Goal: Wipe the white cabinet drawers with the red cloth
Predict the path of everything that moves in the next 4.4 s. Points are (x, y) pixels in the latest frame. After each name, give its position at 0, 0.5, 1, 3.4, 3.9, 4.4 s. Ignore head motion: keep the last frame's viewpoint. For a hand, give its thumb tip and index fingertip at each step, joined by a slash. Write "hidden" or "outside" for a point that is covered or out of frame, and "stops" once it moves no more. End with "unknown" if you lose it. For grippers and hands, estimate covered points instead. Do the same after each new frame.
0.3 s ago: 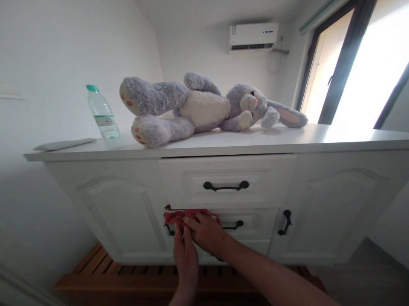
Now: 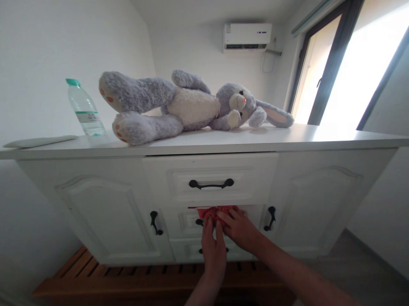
red and white cloth: (219, 213) (249, 219) (231, 235) (191, 219) (224, 218) (212, 220)
left hand: (217, 222)/(212, 216) (252, 230)/(246, 222) (220, 241)/(219, 234) (190, 231)/(193, 218) (222, 226)/(226, 216) (206, 228)/(206, 217)
right hand: (221, 227)/(216, 219) (255, 231)/(249, 228) (225, 245)/(218, 239) (198, 233)/(189, 221) (229, 231)/(220, 222) (211, 230)/(205, 221)

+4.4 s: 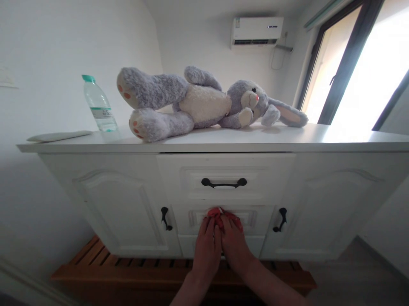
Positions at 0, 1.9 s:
white drawer with black handle: (221, 248) (217, 294)
left hand: (216, 226)/(216, 215) (222, 289)/(223, 286)

